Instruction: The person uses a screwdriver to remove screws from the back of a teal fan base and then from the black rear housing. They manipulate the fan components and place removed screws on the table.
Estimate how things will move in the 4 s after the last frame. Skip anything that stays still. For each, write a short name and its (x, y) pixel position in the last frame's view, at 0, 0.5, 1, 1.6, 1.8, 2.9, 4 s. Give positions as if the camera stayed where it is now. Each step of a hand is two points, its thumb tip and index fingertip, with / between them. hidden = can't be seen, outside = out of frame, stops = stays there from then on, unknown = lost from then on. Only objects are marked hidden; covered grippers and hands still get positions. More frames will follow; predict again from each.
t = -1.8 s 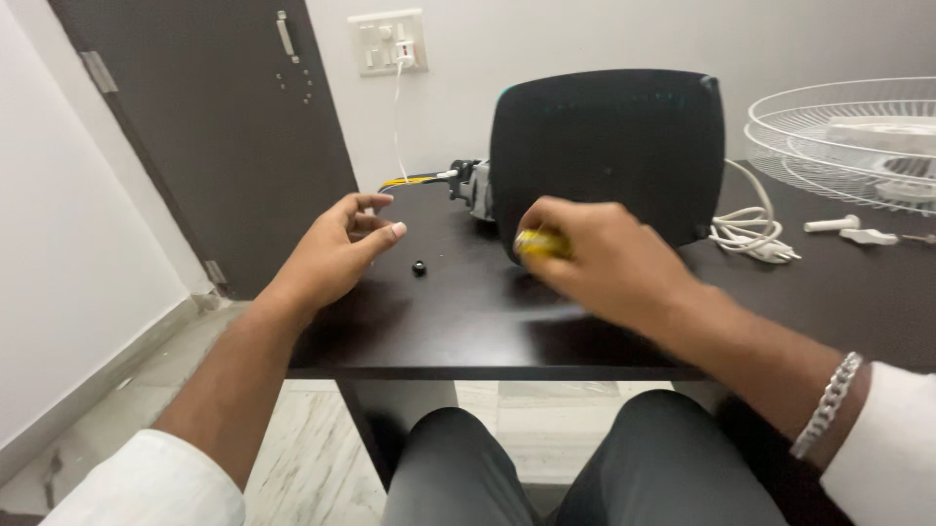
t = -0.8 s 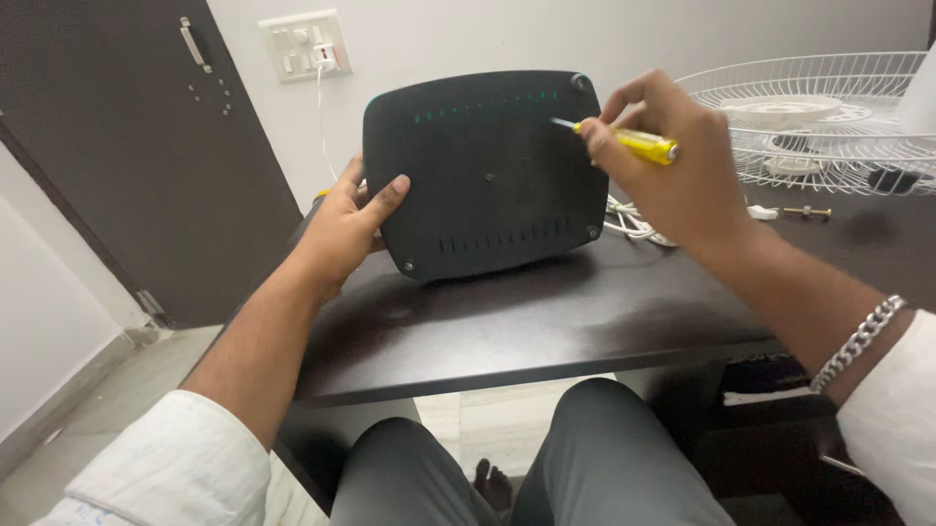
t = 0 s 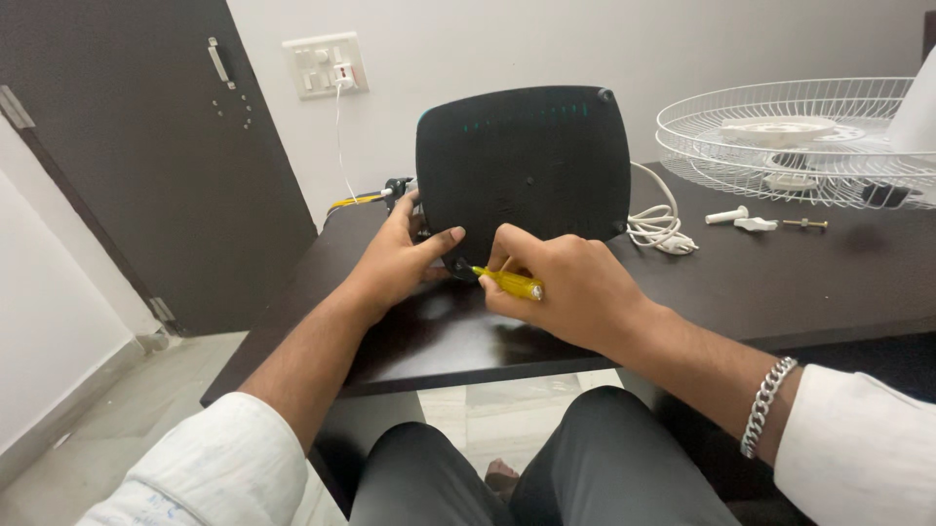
yellow screwdriver: (506, 282) (501, 282) (498, 280) (482, 255) (476, 248) hidden (449, 271)
left hand: (459, 231)/(435, 190) (455, 234)/(431, 192) (456, 231)/(437, 186) (436, 236)/(401, 181) (437, 254)/(431, 198) (454, 275)/(454, 253) (454, 273)/(452, 261)
right hand: (484, 287)/(504, 264) (485, 295)/(489, 266) (489, 296)/(479, 269) (466, 274)/(467, 252) (465, 262)/(467, 230) (446, 279)/(413, 253) (458, 292)/(427, 276)

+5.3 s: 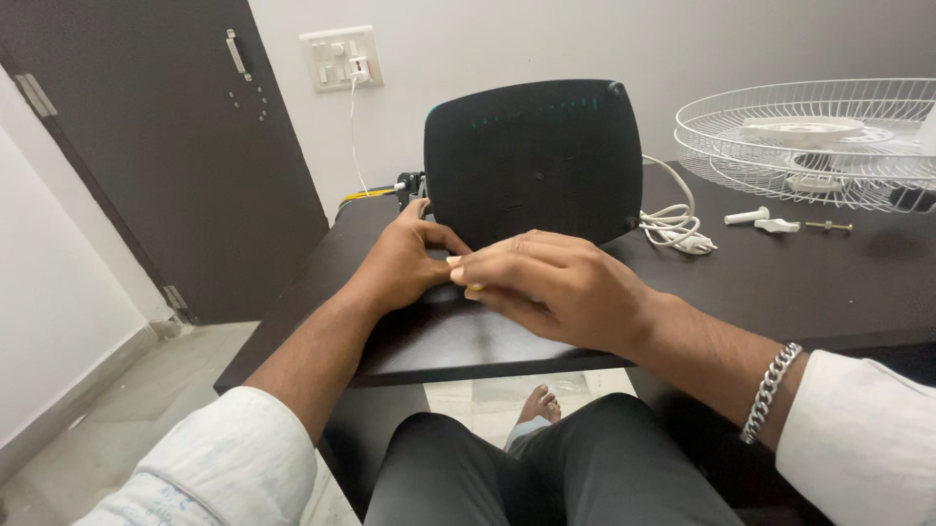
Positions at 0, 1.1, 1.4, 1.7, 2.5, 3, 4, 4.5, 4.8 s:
yellow screwdriver: (472, 285) (470, 293) (469, 295) (476, 280) (469, 288) (465, 258) (468, 277) (468, 285) (468, 290)
right hand: (476, 304)/(470, 280) (474, 304)/(452, 278) (473, 311)/(456, 288) (485, 293)/(465, 291) (471, 297)/(457, 272) (465, 307)/(458, 279) (466, 288)/(443, 254) (474, 298)/(475, 288) (468, 305)/(449, 275)

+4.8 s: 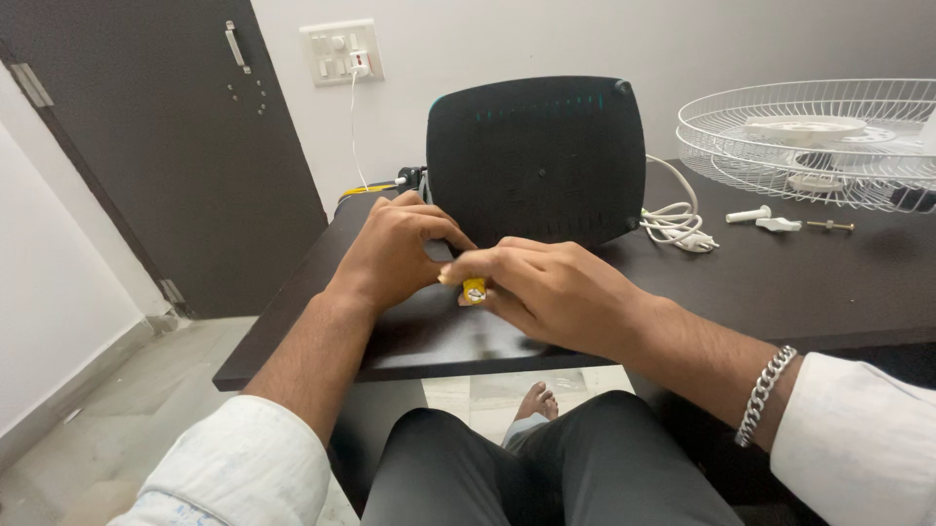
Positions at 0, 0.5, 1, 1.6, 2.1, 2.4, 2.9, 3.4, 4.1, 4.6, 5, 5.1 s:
yellow screwdriver: (472, 288) (488, 295) (499, 265) (558, 198) (539, 210) (508, 216) (431, 235) (427, 258) (469, 237) (676, 100) (673, 121) (667, 122)
black rubber foot with screw: hidden hidden hidden (478, 245) (457, 250) (443, 253) (362, 283) stops
black rubber foot with screw: (622, 86) (622, 86) (622, 86) (622, 86) (622, 86) (622, 86) (622, 86) (622, 86) (622, 86) (635, 90) (647, 89) (642, 86)
left hand: (463, 271)/(465, 252) (476, 269)/(467, 253) (473, 270)/(469, 248) (483, 256)/(476, 238) (479, 247)/(476, 226) (449, 266)/(451, 242) (374, 288)/(376, 265) (371, 284)/(371, 253) (359, 275)/(356, 240) (460, 168)/(417, 131) (458, 164)/(429, 119) (446, 165)/(422, 126)
right hand: (472, 303)/(454, 273) (469, 321)/(475, 292) (484, 277)/(472, 264) (577, 149)/(557, 166) (485, 226)/(493, 227) (463, 246)/(482, 235) (394, 274)/(406, 267) (413, 275)/(421, 249) (450, 260)/(470, 251) (647, 105)/(670, 90) (640, 131)/(652, 131) (636, 132)/(652, 128)

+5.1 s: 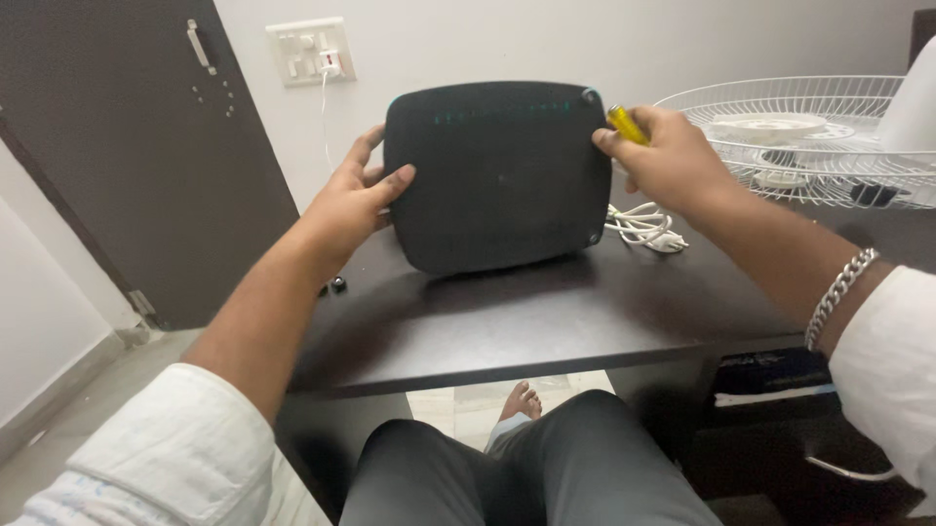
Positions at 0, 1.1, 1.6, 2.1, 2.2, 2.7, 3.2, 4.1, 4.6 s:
yellow screwdriver: (627, 127) (677, 101) (653, 112) (648, 108) (647, 110) (627, 104) (611, 104) (613, 99) (616, 91)
black and teal fan base: (500, 178) (489, 180) (490, 184) (490, 184) (491, 186) (484, 182) (485, 179) (485, 180) (477, 183)
left hand: (409, 170)/(387, 131) (575, 122)/(576, 91) (576, 117)/(575, 94) (579, 118)/(576, 96) (582, 117)/(578, 94) (583, 111)/(577, 103) (578, 103)/(571, 100) (582, 120)/(569, 51) (583, 112)/(572, 107)
right hand: (596, 138)/(615, 133) (635, 91)/(647, 89) (614, 104)/(629, 94) (606, 106)/(626, 93) (606, 106)/(626, 93) (583, 127)/(611, 93) (582, 126)/(605, 93) (602, 121)/(611, 51) (613, 106)/(611, 33)

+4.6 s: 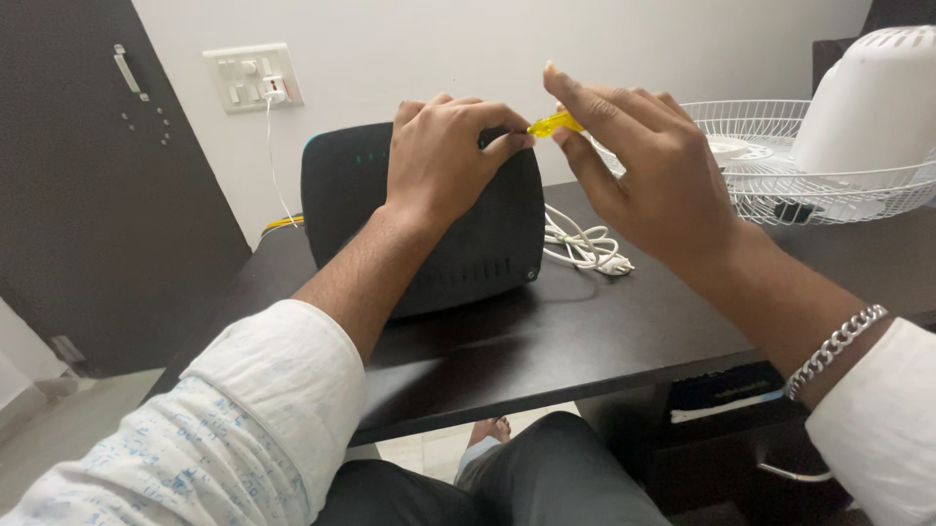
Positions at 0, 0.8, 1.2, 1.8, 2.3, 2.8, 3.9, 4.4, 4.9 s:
yellow screwdriver: (556, 124) (543, 140) (552, 119) (553, 122) (560, 124) (566, 120) (556, 153) (553, 134) (558, 133)
right hand: (555, 138)/(546, 72) (533, 158)/(524, 118) (566, 124)/(550, 77) (558, 129)/(548, 104) (560, 133)/(554, 95) (557, 129)/(564, 87) (532, 155)/(540, 136) (533, 159)/(546, 121) (543, 165)/(550, 115)

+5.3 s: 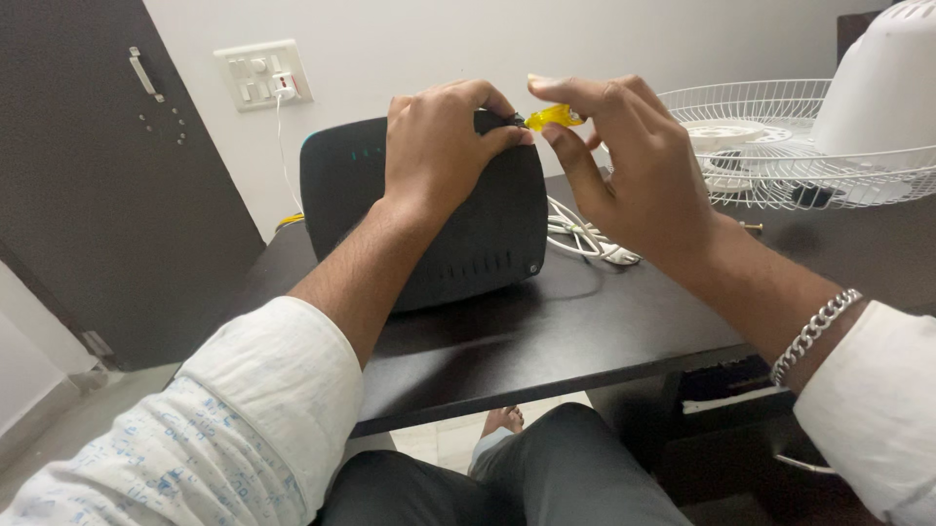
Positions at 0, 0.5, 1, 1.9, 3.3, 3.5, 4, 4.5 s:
yellow screwdriver: (553, 117) (563, 113) (547, 127) (570, 132) (379, 328) (376, 328) (371, 333) (421, 286)
black rubber foot with screw: (518, 121) (518, 123) (514, 121) hidden hidden (312, 310) (310, 307) (303, 313)
left hand: (529, 136)/(503, 120) (533, 139)/(504, 120) (529, 140)/(500, 126) (515, 125)/(506, 133) (307, 312)/(310, 312) (306, 307)/(313, 306) (305, 305)/(305, 307) (282, 282)/(274, 273)
right hand: (547, 135)/(544, 92) (559, 128)/(571, 101) (532, 143)/(527, 92) (542, 148)/(539, 139) (350, 355)/(361, 329) (352, 354)/(362, 331) (352, 355)/(358, 336) (387, 312)/(396, 291)

